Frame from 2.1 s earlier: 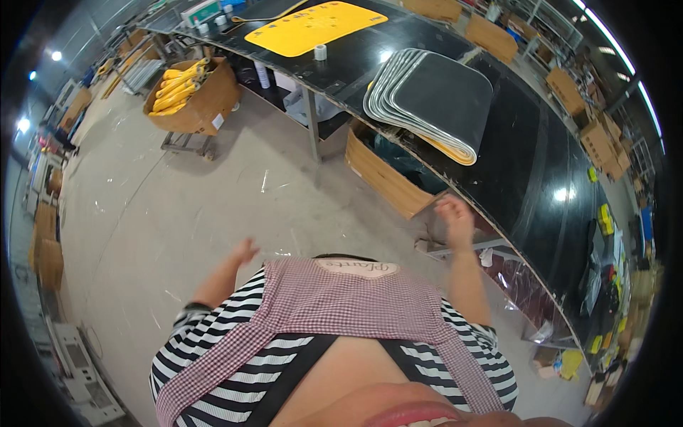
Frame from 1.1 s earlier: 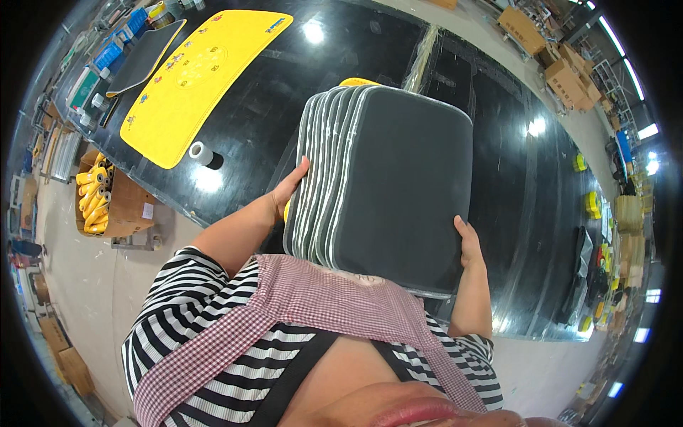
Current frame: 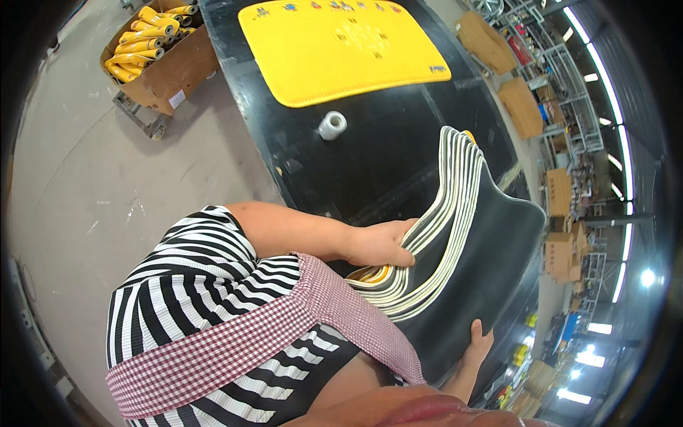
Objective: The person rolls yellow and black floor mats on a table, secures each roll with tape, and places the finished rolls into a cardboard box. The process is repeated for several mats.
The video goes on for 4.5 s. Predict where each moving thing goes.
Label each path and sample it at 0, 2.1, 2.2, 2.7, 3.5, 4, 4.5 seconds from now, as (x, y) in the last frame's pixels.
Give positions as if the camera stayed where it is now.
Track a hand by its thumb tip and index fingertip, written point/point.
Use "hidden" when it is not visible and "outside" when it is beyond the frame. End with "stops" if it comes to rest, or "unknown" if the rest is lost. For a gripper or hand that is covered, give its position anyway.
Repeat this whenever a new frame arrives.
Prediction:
stack of yellow and black mats: (459, 246) (300, 48) (296, 40) (288, 40) outside outside (341, 9)
left hand: (416, 264)/(434, 237) (277, 79)/(282, 81) (273, 77)/(277, 77) (266, 67)/(257, 71) (269, 58)/(266, 38) (372, 12)/(370, 6) (322, 39)/(333, 31)
right hand: (478, 319)/(482, 310) (389, 64)/(403, 67) (387, 55)/(406, 58) (375, 58)/(394, 49) (285, 78)/(292, 52) outside (332, 75)/(350, 67)

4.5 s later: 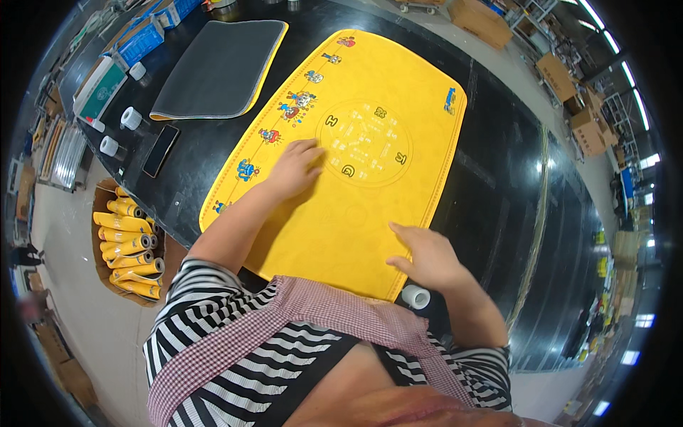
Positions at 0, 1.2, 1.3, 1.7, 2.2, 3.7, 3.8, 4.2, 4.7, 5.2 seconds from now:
stack of yellow and black mats: (344, 171) (273, 271) stops
yellow mat with black backing: (344, 171) (316, 178) (317, 172) (308, 178) (422, 43) (410, 108) (426, 96) (330, 174) (317, 201) (320, 193)
left hand: (319, 170)/(322, 147) (272, 234)/(284, 217) (278, 244)/(280, 224) (333, 280)/(335, 265) (223, 25)/(239, 10) outside outside (233, 212)/(239, 207) (226, 231)/(230, 225) (257, 187)/(258, 177)
right hand: (391, 260)/(395, 224) (284, 183)/(284, 178) (287, 172)/(286, 159) (239, 82)/(246, 70) (559, 117)/(551, 90) (587, 127)/(586, 113) (606, 146)/(613, 121) (400, 269)/(404, 255) (385, 293)/(390, 281) (349, 271)/(367, 254)

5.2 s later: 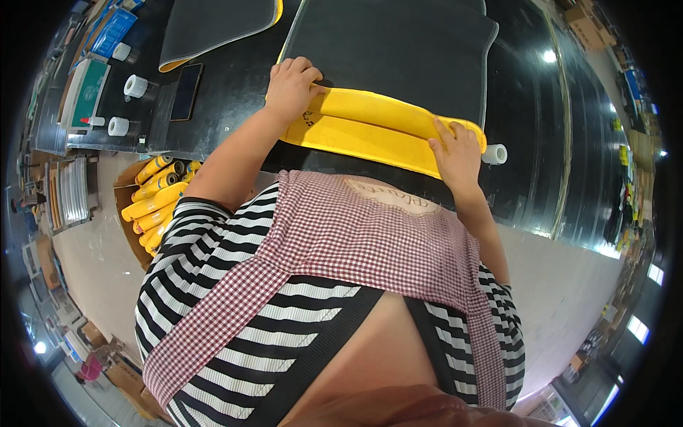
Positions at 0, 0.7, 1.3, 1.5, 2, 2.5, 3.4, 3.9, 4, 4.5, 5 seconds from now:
yellow mat with black backing: (390, 69) (381, 91) (383, 100) (383, 98) (383, 95) (383, 93) (388, 78) (392, 49) (398, 45) (395, 48) (379, 105)
left hand: (320, 79)/(319, 69) (335, 120)/(347, 106) (340, 132)/(344, 127) (340, 122)/(343, 120) (342, 115)/(335, 113) (317, 112)/(323, 108) (319, 110)/(326, 96) (375, 34)/(360, 5) (379, 27)/(366, 1) (357, 54)/(365, 34) (350, 134)/(353, 107)
right hand: (433, 142)/(444, 122) (418, 143)/(415, 125) (415, 153)/(411, 146) (416, 142)/(412, 140) (418, 136)/(426, 138) (439, 147)/(430, 138) (449, 144)/(449, 130) (447, 60)/(453, 47) (451, 62)/(455, 67) (432, 79)/(442, 58) (427, 150)/(430, 127)

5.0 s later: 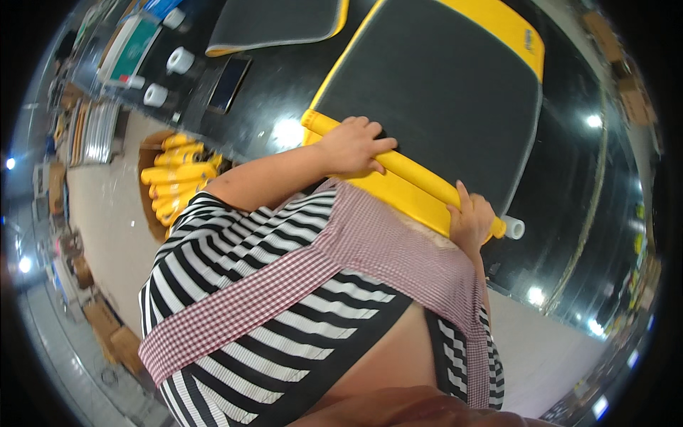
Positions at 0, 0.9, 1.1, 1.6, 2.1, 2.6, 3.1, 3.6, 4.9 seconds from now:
yellow mat with black backing: (416, 149) (445, 98) (450, 80) (450, 94) (417, 150) (429, 128) (427, 132) (440, 113) (416, 158)
roll of clear tape: (512, 227) (512, 227) (512, 227) (512, 227) (512, 227) (512, 227) (512, 227) (512, 227) (442, 163)
left hand: (380, 171)/(390, 145) (447, 105)/(447, 76) (462, 63)/(459, 50) (424, 99)/(428, 75) (404, 187)/(427, 157) (355, 79)/(353, 69) (333, 82)/(327, 71) (432, 128)/(452, 100) (438, 168)/(455, 143)
right hand: (450, 205)/(459, 184) (480, 119)/(492, 101) (469, 110)/(484, 91) (458, 116)/(475, 103) (436, 165)/(458, 131) (514, 175)/(516, 169) (509, 178)/(515, 170) (540, 148)/(544, 144) (439, 159)/(440, 154)

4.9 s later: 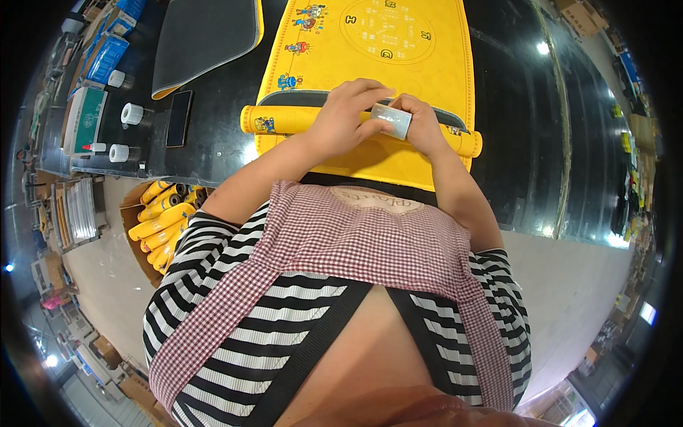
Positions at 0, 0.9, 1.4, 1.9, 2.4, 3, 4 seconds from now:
yellow mat with black backing: (363, 124) (365, 133) (365, 112) (364, 87) (366, 68) (368, 70) (340, 98)
roll of clear tape: (391, 121) (372, 158) (381, 113) (376, 72) (379, 74) (383, 39) (425, 156)
left hand: (384, 124)/(391, 95) (357, 131)/(366, 114) (352, 124)/(371, 89) (356, 88)/(358, 68) (359, 80)/(360, 54) (357, 88)/(366, 64) (353, 105)/(338, 89)
right hand: (386, 119)/(387, 114) (368, 147)/(385, 99) (373, 125)/(376, 79) (373, 77)/(370, 73) (375, 83)/(369, 63) (379, 52)/(378, 42) (415, 145)/(410, 149)

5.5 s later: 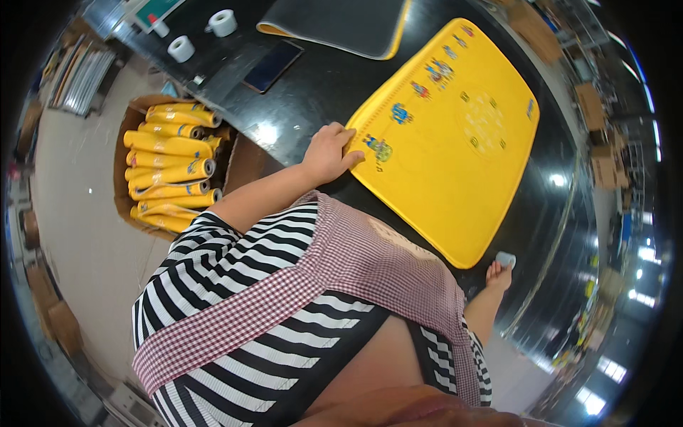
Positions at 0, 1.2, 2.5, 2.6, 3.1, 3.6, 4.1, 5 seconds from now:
yellow mat with black backing: (454, 144) (442, 132) (520, 70) (534, 66) (474, 151) (468, 162) (543, 100) (461, 156)
left hand: (356, 152)/(352, 134) (439, 219)/(429, 215) (444, 78)/(440, 75) outside (369, 148)/(367, 145) (330, 196)/(332, 188) outside (342, 167)/(352, 164)
right hand: (511, 266)/(502, 266) (445, 80)/(445, 71) (583, 70)/(574, 55) (596, 116)/(593, 99) (491, 212)/(496, 204) (474, 249)/(493, 239) (630, 168)/(628, 156) (473, 241)/(474, 234)

